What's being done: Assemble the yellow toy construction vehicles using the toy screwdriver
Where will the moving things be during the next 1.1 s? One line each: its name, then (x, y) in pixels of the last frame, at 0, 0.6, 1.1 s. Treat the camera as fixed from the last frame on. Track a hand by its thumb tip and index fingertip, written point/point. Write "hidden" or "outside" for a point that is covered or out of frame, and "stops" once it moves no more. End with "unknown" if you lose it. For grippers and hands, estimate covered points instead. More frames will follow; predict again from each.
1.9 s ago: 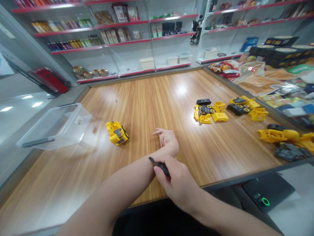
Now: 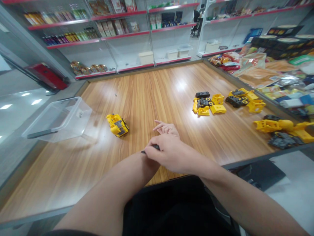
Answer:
black toy screwdriver: (153, 148) (230, 109) (221, 105)
left hand: (180, 124)/(176, 120) (189, 127)/(185, 113) (202, 98)/(202, 88)
right hand: (148, 148)/(154, 160) (227, 109)/(223, 103) (217, 107)/(217, 95)

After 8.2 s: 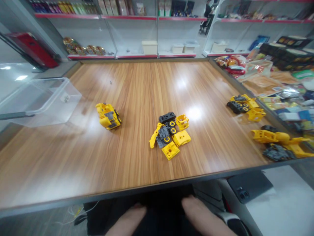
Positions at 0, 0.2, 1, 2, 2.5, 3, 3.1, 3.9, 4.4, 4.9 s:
black toy chassis: (167, 117) (167, 117) (150, 123) (149, 132) (149, 133) (146, 130) (143, 129) (146, 132) (147, 134) (147, 135)
black wheel with yellow hub: (172, 123) (172, 123) hidden (163, 123) (157, 126) (153, 122) (150, 121) (155, 124) (156, 126) (157, 128)
right hand: (188, 214)/(184, 213) (193, 176)/(181, 179) (159, 124)/(149, 119) (164, 128)/(162, 121) (159, 130)/(156, 121) (160, 132)/(161, 130) (162, 138)/(164, 140) (161, 146)/(164, 144) (159, 128)/(160, 128) (157, 130)/(159, 130)

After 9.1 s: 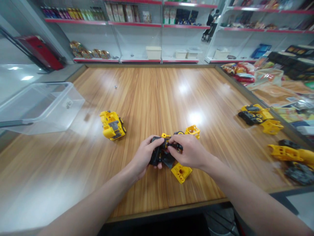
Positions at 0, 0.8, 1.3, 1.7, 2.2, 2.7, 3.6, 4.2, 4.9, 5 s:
black toy screwdriver: (176, 146) (176, 146) (177, 146) (177, 145) (177, 146) (177, 147) (176, 148) (177, 146) (184, 137) (185, 135)
left hand: (164, 139)/(164, 143) (163, 139)/(164, 143) (168, 143)/(165, 135) (165, 141)/(164, 139) (166, 142)/(165, 140) (166, 142)/(165, 140) (166, 142)/(166, 141) (167, 146)/(165, 141) (164, 143)/(160, 136) (163, 142)/(159, 135)
right hand: (171, 147)/(171, 148) (170, 147)/(170, 148) (172, 144)/(176, 151) (171, 147)/(171, 147) (171, 147)/(172, 148) (171, 146)/(175, 152) (171, 147)/(175, 151) (171, 145)/(177, 153) (177, 137)/(179, 143) (180, 134)/(180, 139)

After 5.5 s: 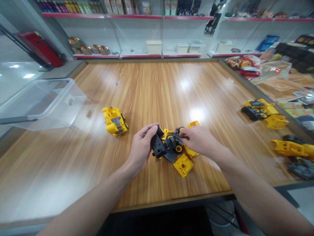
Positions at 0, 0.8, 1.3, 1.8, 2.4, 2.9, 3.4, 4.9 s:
black toy screwdriver: (185, 137) (184, 132) (185, 129) (187, 129) (184, 134) (187, 135) (181, 140) (181, 142)
black toy chassis: (158, 142) (157, 134) (159, 130) (159, 129) (156, 131) (156, 133) (157, 134) (159, 135)
black wheel with yellow hub: hidden (181, 132) (177, 125) (173, 125) (168, 133) (168, 136) (170, 140) (170, 142)
left hand: (158, 127)/(159, 125) (152, 128)/(155, 132) (155, 131)/(159, 132) (159, 135)/(163, 130) (161, 135)/(164, 130) (164, 135)/(167, 136) (168, 137)/(162, 141) (170, 139)/(166, 139)
right hand: (182, 138)/(182, 138) (183, 133)/(183, 134) (179, 129)/(179, 127) (177, 128)/(176, 126) (172, 136)/(173, 133) (177, 136)/(174, 136) (176, 142)/(175, 144) (175, 147)/(174, 144)

